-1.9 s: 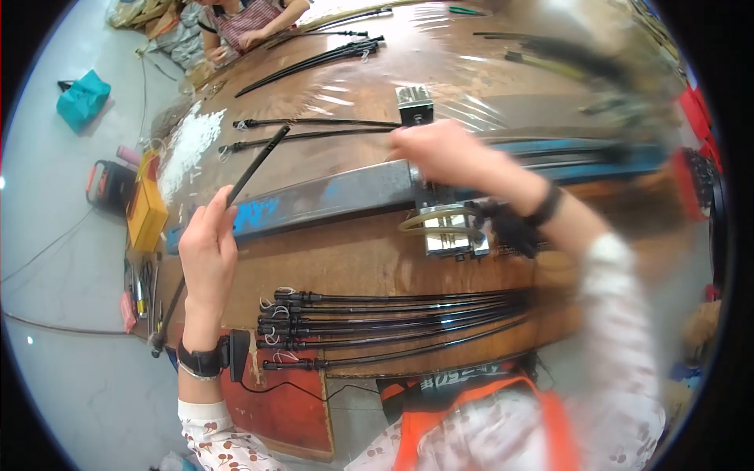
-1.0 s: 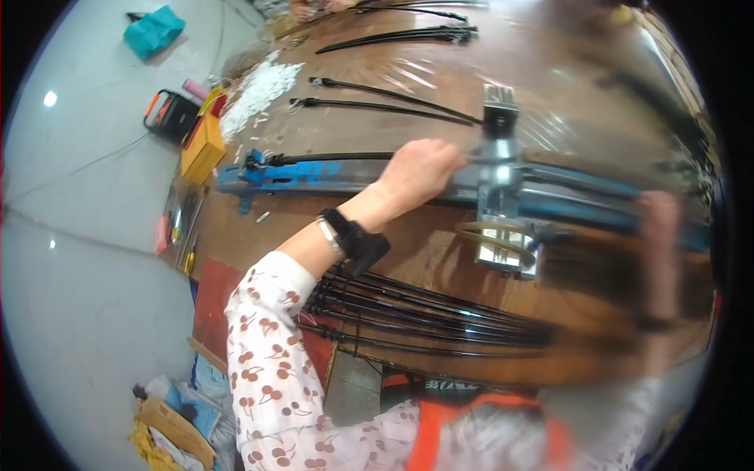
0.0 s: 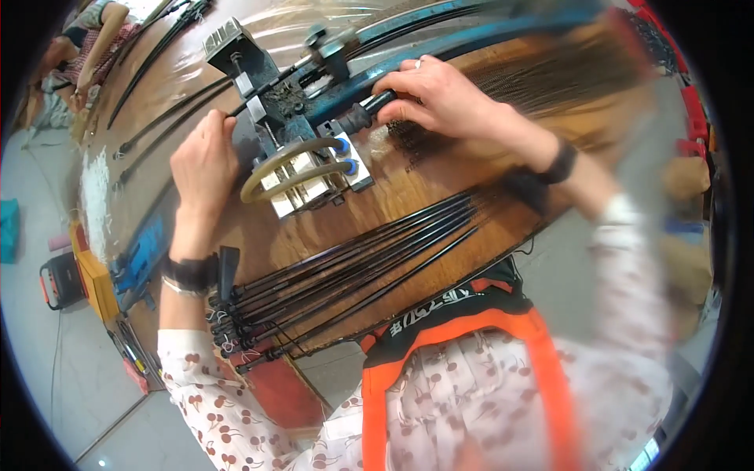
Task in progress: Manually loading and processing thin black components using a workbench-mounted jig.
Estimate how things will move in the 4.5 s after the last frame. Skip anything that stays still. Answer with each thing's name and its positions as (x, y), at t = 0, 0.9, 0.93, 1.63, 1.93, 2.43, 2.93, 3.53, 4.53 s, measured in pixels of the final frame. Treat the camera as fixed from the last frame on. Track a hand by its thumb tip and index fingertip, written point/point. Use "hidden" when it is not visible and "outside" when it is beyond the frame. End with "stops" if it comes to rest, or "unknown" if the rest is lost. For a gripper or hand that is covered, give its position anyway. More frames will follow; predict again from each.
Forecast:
black rod with coil spring: (183, 165) (155, 176) stops
black rod with coil spring: (348, 244) (313, 220) (309, 219) (112, 194) (137, 271) (156, 257) (184, 190) (177, 198) (135, 167)
black rod with coil spring: (351, 254) (351, 254) (351, 254) (351, 254) (351, 254) (351, 254) (351, 254) (351, 254) (309, 251)
left hand: (229, 121)/(221, 126) (385, 214)/(415, 172) (384, 213)/(414, 172) (81, 231)/(66, 212) (117, 298)/(104, 285) (151, 238)/(143, 223) (241, 127)/(232, 135) (233, 128)/(226, 139) (368, 243)/(362, 219)
right hand: (387, 117)/(389, 99) (494, 153)/(501, 136) (495, 158)/(502, 137) (322, 64)/(311, 59) (226, 123)/(225, 117) (410, 15)/(404, 15) (482, 4)/(482, 4) (434, 118)/(423, 94) (446, 193)/(440, 187)

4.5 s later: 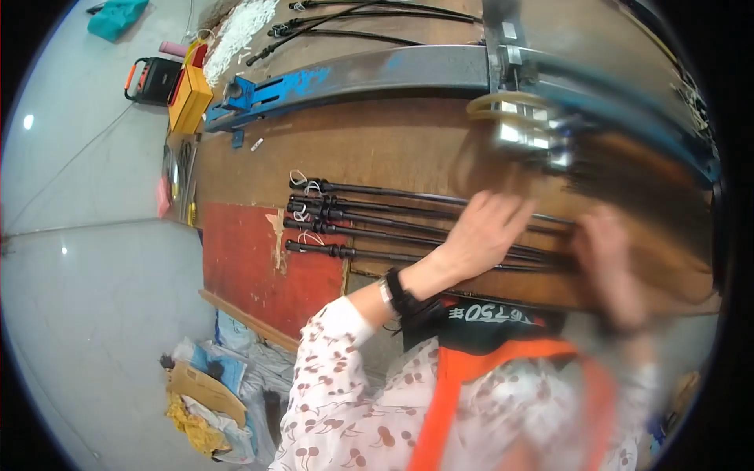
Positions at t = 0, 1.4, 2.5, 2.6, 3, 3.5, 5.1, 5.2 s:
black rod with coil spring: (424, 197) (269, 81) (350, 67) (350, 67) (357, 64) (362, 66) hidden (345, 27)
black rod with coil spring: (406, 212) (406, 212) (406, 212) (406, 212) (406, 212) (406, 212) (523, 139) outside
left hand: (509, 224)/(524, 202) (271, 65)/(269, 39) (483, 57)/(475, 56) (486, 57)/(479, 53) (480, 58)/(475, 55) (477, 58)/(469, 59) (530, 144)/(572, 136) outside
right hand: (582, 236)/(585, 227) (497, 42)/(498, 39) (682, 128)/(683, 127) (682, 129)/(683, 127) (663, 141)/(663, 123) (599, 160)/(602, 139) (655, 207)/(672, 184) (651, 144)/(648, 131)

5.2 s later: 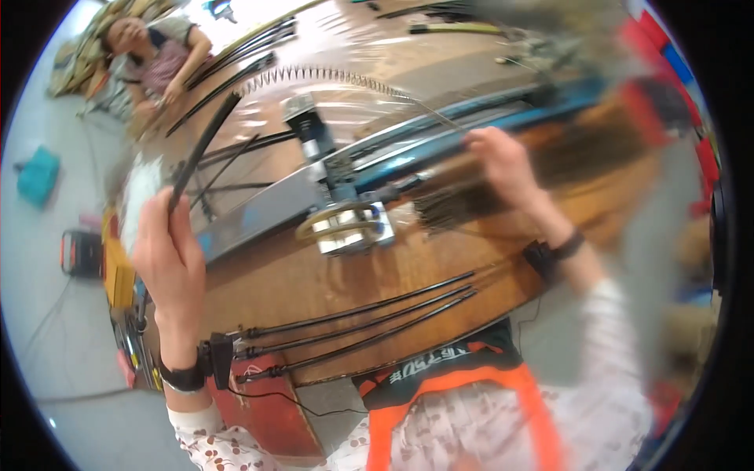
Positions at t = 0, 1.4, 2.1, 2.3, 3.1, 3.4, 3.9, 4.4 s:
black rod with coil spring: (174, 200) (220, 222) (223, 221) (231, 220) hidden hidden hidden (226, 157)
black rod with coil spring: (359, 310) (359, 310) (359, 310) (359, 310) (340, 304) (364, 268) (214, 231) (178, 270)
black valve lever of the jig: (408, 183) (408, 183) (408, 183) (406, 191) (392, 188) hidden hidden hidden
left hand: (188, 206)/(185, 189) (298, 179)/(295, 180) (294, 176)/(285, 182) (297, 180)/(288, 187) (362, 304)/(360, 284) (376, 296)/(383, 264) (246, 237)/(240, 209) (165, 274)/(158, 255)
right hand: (469, 142)/(461, 134) (502, 92)/(503, 89) (458, 180)/(450, 164) (422, 195)/(414, 181) (453, 286)/(455, 278) (472, 264)/(474, 242) (486, 178)/(480, 166) (295, 170)/(296, 163)

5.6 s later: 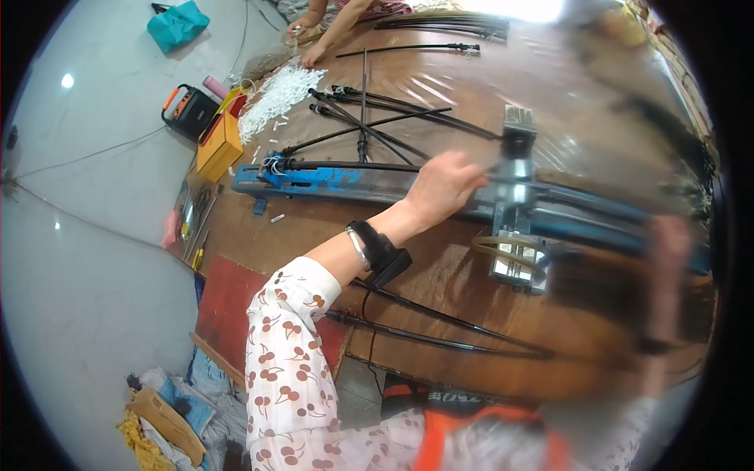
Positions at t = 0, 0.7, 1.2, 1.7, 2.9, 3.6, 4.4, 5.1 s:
black rod with coil spring: (377, 166) (398, 169) hidden hidden hidden hidden hidden hidden
black rod with coil spring: (442, 316) (442, 316) (442, 316) (442, 303) (310, 178) (377, 163) (373, 165) (400, 149)
left hand: (480, 182)/(474, 177) (476, 179)/(467, 180) (414, 160)/(428, 144) (478, 319)/(518, 312) (316, 182)/(323, 157) (481, 180)/(479, 171) (481, 176)/(470, 174) (459, 155)/(455, 155)
right hand: (658, 228)/(658, 218) (569, 264)/(570, 248) (528, 346)/(533, 341) (553, 342)/(574, 323) (490, 177)/(497, 177) (659, 222)/(660, 218) (600, 277)/(605, 260) (560, 291)/(567, 282)

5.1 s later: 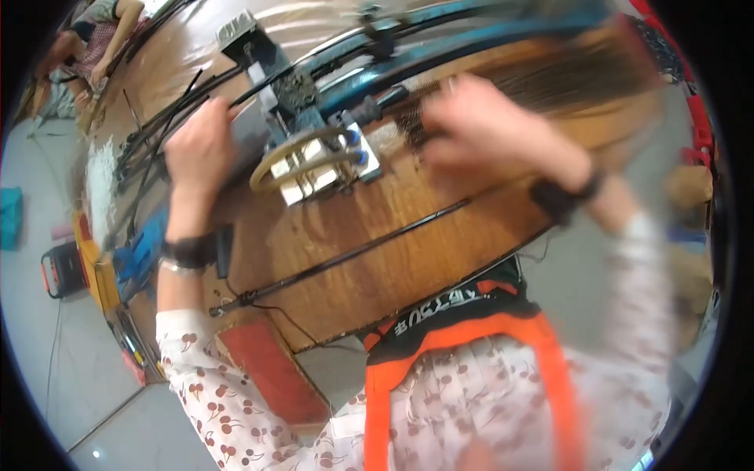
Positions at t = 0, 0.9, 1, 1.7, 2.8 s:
black rod with coil spring: (348, 256) (141, 207) (118, 194) (126, 243) (173, 189)
left hand: (227, 105)/(222, 109) (163, 208)/(148, 180) (116, 198)/(100, 177) (122, 246)/(111, 233) (269, 106)/(264, 105)
right hand: (449, 146)/(451, 131) (510, 77)/(502, 59) (506, 64)/(494, 52) (262, 87)/(257, 82) (522, 8)/(520, 4)

